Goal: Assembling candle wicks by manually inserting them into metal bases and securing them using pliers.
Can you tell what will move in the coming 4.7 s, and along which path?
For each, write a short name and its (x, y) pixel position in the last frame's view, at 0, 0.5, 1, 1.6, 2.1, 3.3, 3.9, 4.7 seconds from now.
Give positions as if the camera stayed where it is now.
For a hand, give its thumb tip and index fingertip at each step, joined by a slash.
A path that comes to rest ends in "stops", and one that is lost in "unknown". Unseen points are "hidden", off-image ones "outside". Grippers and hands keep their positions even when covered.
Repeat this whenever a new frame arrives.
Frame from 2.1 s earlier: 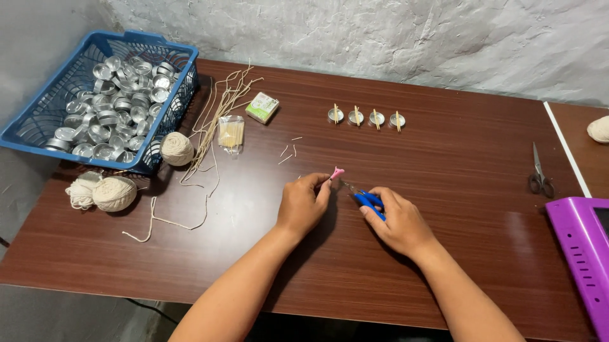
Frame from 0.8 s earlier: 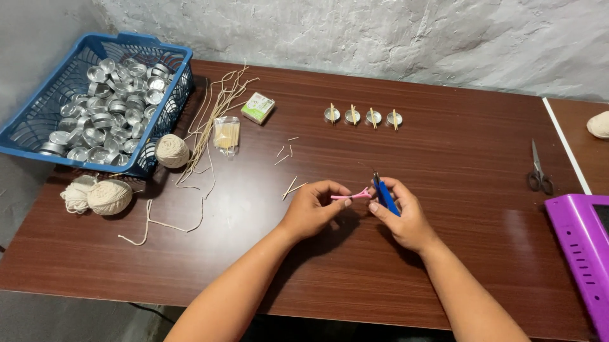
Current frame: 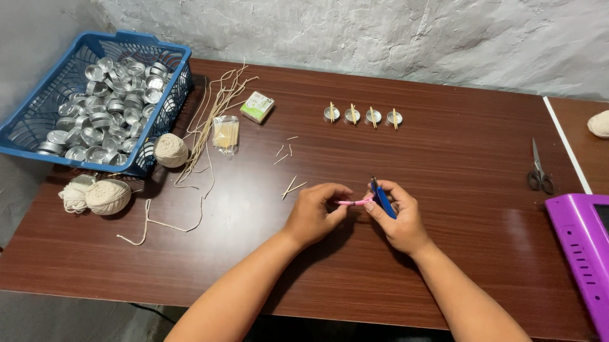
blue-handled cutting pliers: (382, 198) (382, 197) (371, 207) (376, 200) (374, 206) (389, 187) (387, 196) (378, 206)
small pink spool wrapped with thin wire: (355, 202) (357, 205) (352, 216) (353, 206) (356, 210) (366, 192) (361, 199) (343, 178)
left hand: (346, 207)/(352, 195) (344, 197)/(346, 190) (348, 203)/(355, 184) (329, 184)/(331, 171) (344, 209)/(344, 210) (343, 208)/(343, 207) (342, 204)/(334, 198) (329, 183)/(331, 183)
right hand: (367, 203)/(369, 186) (368, 209)/(366, 192) (358, 217)/(356, 201) (366, 209)/(365, 193) (362, 212)/(361, 196) (376, 197)/(377, 183) (373, 204)/(375, 185) (375, 216)/(369, 199)

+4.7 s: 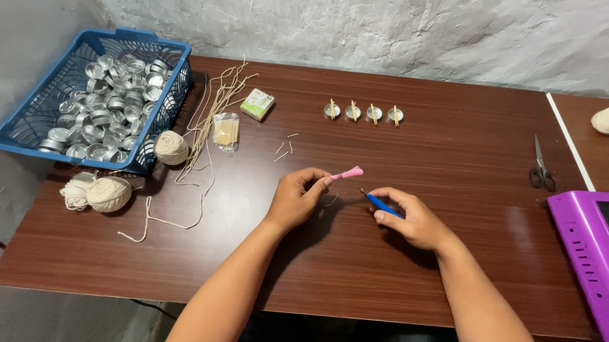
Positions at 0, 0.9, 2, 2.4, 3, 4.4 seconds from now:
blue-handled cutting pliers: (380, 203) (373, 205) (376, 196) (381, 196) (392, 187) (377, 202)
small pink spool wrapped with thin wire: (344, 175) (350, 182) (335, 166) (313, 174) (363, 200) (352, 217)
left hand: (330, 181)/(332, 180) (336, 184)/(339, 184) (323, 172)/(326, 174) (300, 167)/(299, 174) (350, 198)/(352, 196) (345, 212)/(347, 212)
right hand: (376, 213)/(370, 196) (368, 215)/(362, 202) (370, 208)/(374, 188) (374, 206)/(374, 187) (380, 202)/(374, 184) (365, 215)/(360, 203)

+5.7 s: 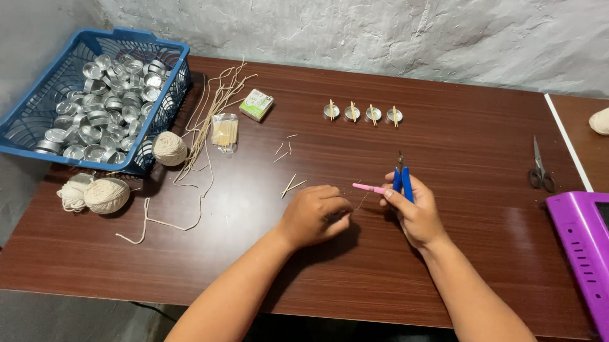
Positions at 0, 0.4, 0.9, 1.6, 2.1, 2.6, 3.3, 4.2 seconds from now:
blue-handled cutting pliers: (402, 180) (393, 191) (398, 180) (376, 196) (366, 204) (368, 202) (373, 200) (374, 205)
small pink spool wrapped with thin wire: (370, 188) (366, 211) (368, 190) (343, 189) (337, 183) (339, 185) (334, 182) (315, 172)
left hand: (350, 214)/(347, 211) (337, 191)/(336, 190) (337, 185)/(336, 178) (345, 185)/(351, 186) (334, 186)/(341, 193) (335, 188)/(343, 195) (332, 185)/(336, 188) (323, 184)/(327, 182)
right hand: (387, 190)/(387, 179) (380, 210)/(377, 191) (383, 193)/(383, 179) (360, 207)/(360, 189) (376, 207)/(352, 203) (374, 205)/(354, 205) (367, 207)/(361, 201) (377, 208)/(361, 206)

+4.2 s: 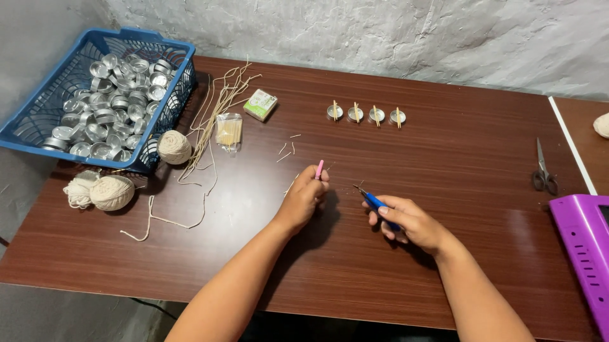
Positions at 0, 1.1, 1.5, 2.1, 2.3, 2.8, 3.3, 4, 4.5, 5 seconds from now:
blue-handled cutting pliers: (378, 205) (391, 187) (393, 192) (397, 189) (396, 188) (370, 202) (370, 201) (374, 203) (376, 201) (371, 208)
small pink spool wrapped with thin wire: (319, 172) (327, 180) (357, 199) (355, 193) (348, 188) (339, 178) (338, 178) (341, 182) (324, 167) (329, 186)
left hand: (327, 184)/(331, 181) (340, 192)/(342, 178) (356, 205)/(359, 213) (356, 202)/(356, 198) (352, 195)/(351, 192) (342, 183)/(342, 184) (342, 181)/(341, 182) (348, 186)/(347, 186) (329, 173)/(329, 174) (348, 201)/(352, 178)
right hand: (381, 209)/(364, 206) (384, 201)/(377, 184) (374, 199)/(377, 185) (378, 195)/(381, 182) (380, 194)/(383, 178) (369, 215)/(355, 202) (370, 214)/(355, 203) (367, 210)/(359, 207) (369, 211)/(363, 204) (370, 218)/(357, 219)

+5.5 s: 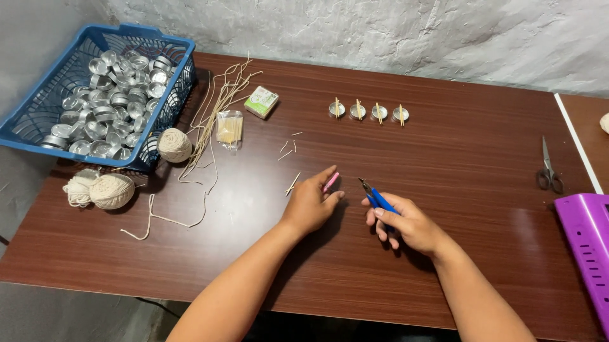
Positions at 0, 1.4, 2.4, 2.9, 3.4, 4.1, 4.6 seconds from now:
blue-handled cutting pliers: (379, 200) (391, 195) (392, 195) (391, 191) (393, 191) (396, 189) (374, 198)
small pink spool wrapped with thin wire: (330, 182) (366, 204) (360, 208) (360, 198) (353, 197) (352, 196) (331, 181)
left hand: (339, 194)/(336, 169) (367, 217)/(375, 196) (363, 218)/(365, 206) (362, 209)/(362, 203) (364, 206)/(359, 201) (357, 203)/(356, 203) (335, 175)/(338, 178)
right hand: (374, 210)/(363, 208) (373, 203)/(376, 187) (374, 203)/(377, 187) (376, 203)/(377, 186) (376, 201)/(378, 184) (378, 200)/(380, 183) (379, 214)/(359, 195)

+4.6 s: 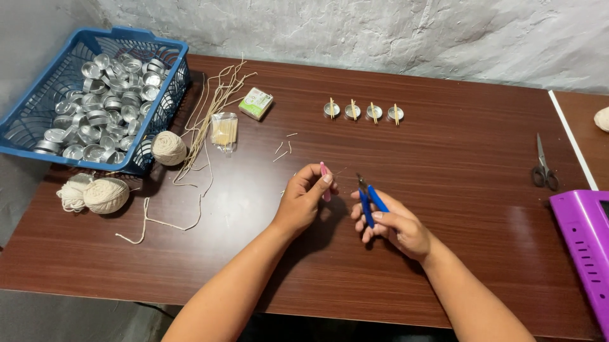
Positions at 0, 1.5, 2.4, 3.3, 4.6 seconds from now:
blue-handled cutting pliers: (369, 198) (361, 205) (369, 204) (368, 212) (477, 172)
small pink spool wrapped with thin wire: (325, 181) (334, 185) (317, 169) (330, 189) (300, 159)
left hand: (330, 175)/(333, 178) (342, 181)/(343, 186) (321, 172)/(326, 173) (343, 197)/(347, 193) (302, 164)/(313, 161)
right hand: (374, 214)/(355, 195) (360, 216)/(349, 209) (371, 212)/(357, 210) (374, 214)/(358, 219) (464, 171)/(488, 169)

